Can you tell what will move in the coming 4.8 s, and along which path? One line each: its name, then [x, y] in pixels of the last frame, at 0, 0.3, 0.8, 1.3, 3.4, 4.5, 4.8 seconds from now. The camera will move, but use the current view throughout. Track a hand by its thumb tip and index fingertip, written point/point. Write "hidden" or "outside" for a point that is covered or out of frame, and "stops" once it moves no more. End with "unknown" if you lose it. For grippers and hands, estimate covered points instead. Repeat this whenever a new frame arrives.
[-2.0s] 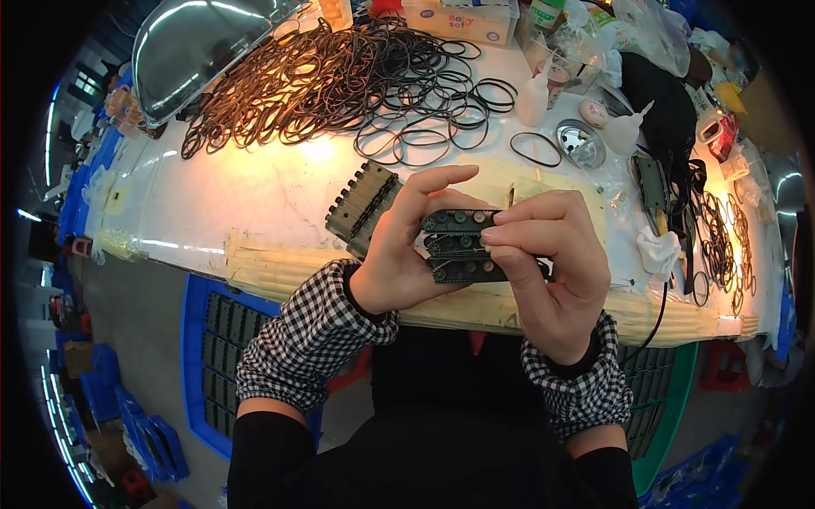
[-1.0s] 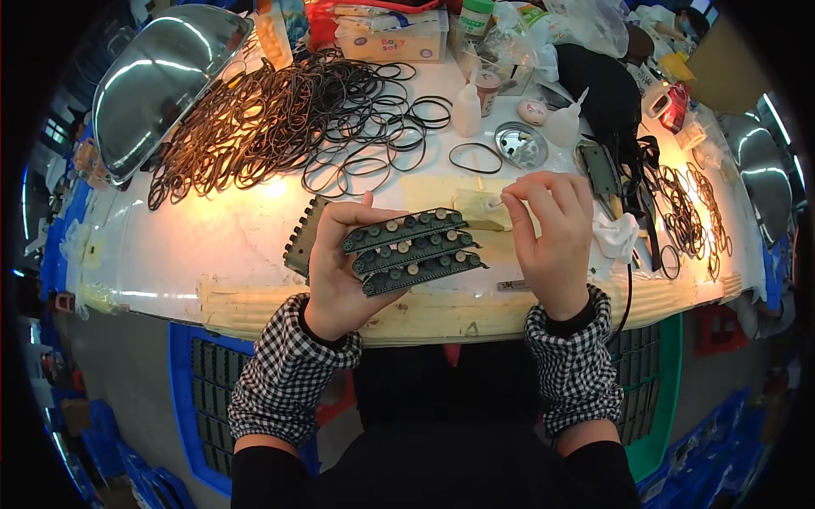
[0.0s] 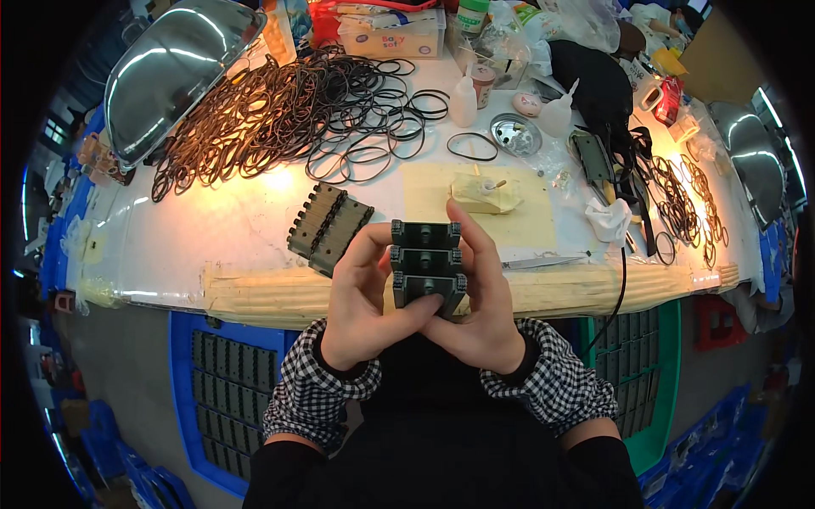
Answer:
stack of three green toy tank chassis: [427, 265] [413, 269] [434, 261] [423, 241] hidden [406, 231] [409, 233]
thin metal glue needle: [499, 185] [499, 185] [499, 185] [499, 185] [486, 209] [480, 213] [500, 182]
left hand: [438, 307]/[419, 233] [422, 294]/[405, 241] [422, 294]/[405, 211] [416, 273]/[403, 203] unknown
right hand: [409, 318]/[449, 206] [446, 304]/[453, 196] [464, 288]/[464, 223] [460, 263]/[472, 190] [503, 186]/[507, 188] [499, 186]/[505, 192] [513, 170]/[521, 172]

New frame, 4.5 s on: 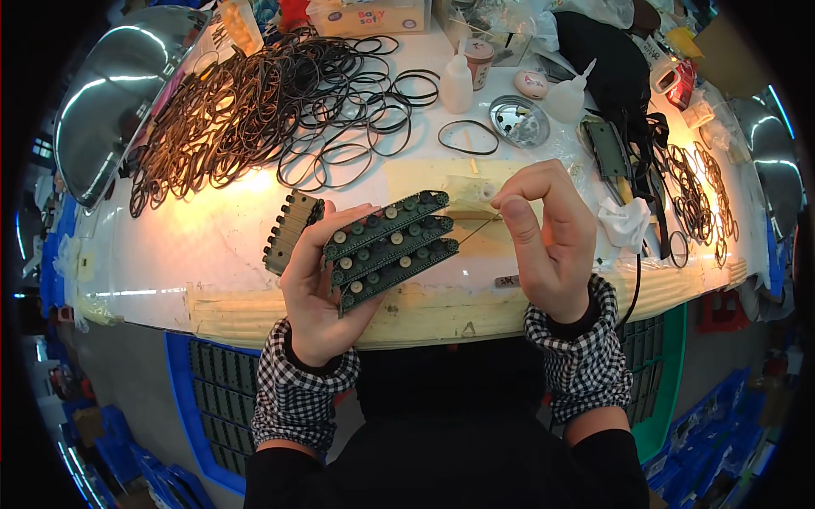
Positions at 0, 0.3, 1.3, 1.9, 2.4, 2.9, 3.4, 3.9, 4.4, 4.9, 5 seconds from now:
stack of three green toy tank chassis: [391, 249] [394, 252] [408, 265] [403, 258] [402, 258] [397, 251] [397, 250] [396, 249] [378, 232] stops
thin metal glue needle: [479, 229] [503, 186] [504, 185] [491, 213] [494, 205] [482, 229] [483, 229] [484, 228] [469, 265] stops
left hand: [387, 279]/[362, 211] [392, 279]/[370, 216] [405, 287]/[393, 230] [402, 285]/[384, 225] [399, 287]/[383, 224] [395, 281]/[374, 215] [395, 283]/[373, 220] [395, 282]/[371, 217] [385, 266]/[347, 207] stops
right hand: [503, 197]/[509, 203] [519, 172]/[529, 175] [531, 171]/[530, 178] [510, 201]/[499, 195] [523, 189]/[516, 188] [504, 208]/[502, 204] unknown

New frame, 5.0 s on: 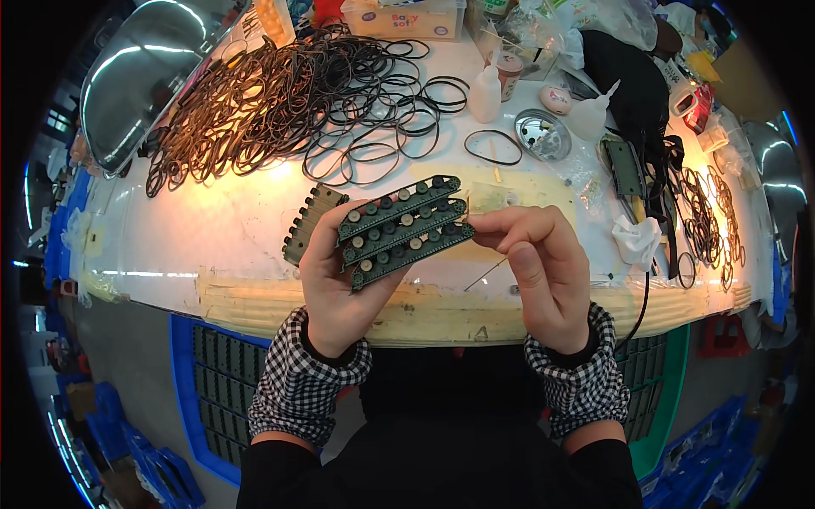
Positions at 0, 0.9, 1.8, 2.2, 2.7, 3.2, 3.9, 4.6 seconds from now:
stack of three green toy tank chassis: [404, 233] [411, 234] [407, 239] [424, 255] [428, 257] [425, 254] [421, 252] [419, 248]
thin metal glue needle: [486, 274] [484, 286] [517, 200] [510, 209] [502, 205] [499, 219] [524, 198] [519, 217]
left hand: [408, 264]/[377, 203] [416, 263]/[394, 208] [410, 266]/[380, 203] [424, 282]/[406, 221] [427, 285]/[408, 223] [427, 282]/[406, 222] [417, 278]/[401, 216] [419, 275]/[401, 213]
right hand: [510, 243]/[497, 243] [509, 261]/[500, 258] [535, 196]/[543, 192] [543, 196]/[529, 188] [527, 197]/[515, 189] [522, 211]/[511, 205] [550, 190]/[552, 188] [550, 205]/[551, 201]

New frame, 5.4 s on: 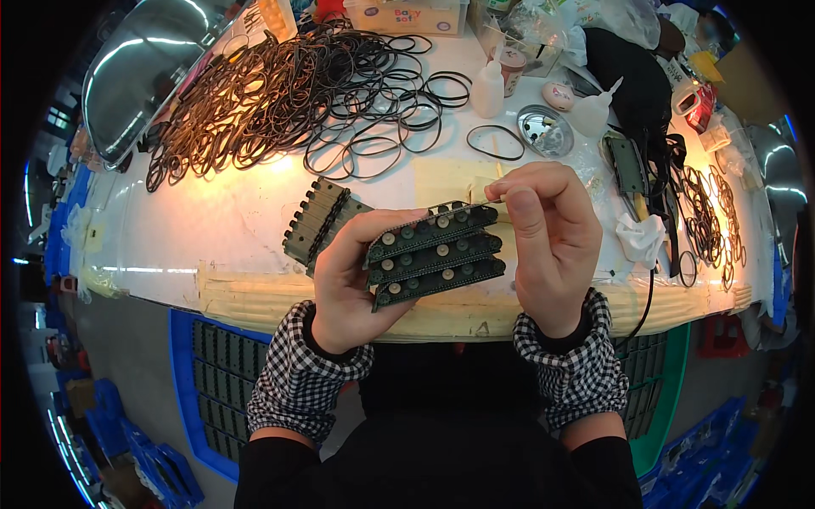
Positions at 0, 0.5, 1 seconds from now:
thin metal glue needle: [481, 205] [532, 186] [509, 223]
right hand: [507, 194]/[503, 191] [551, 179]/[560, 180] [535, 207]/[531, 202]

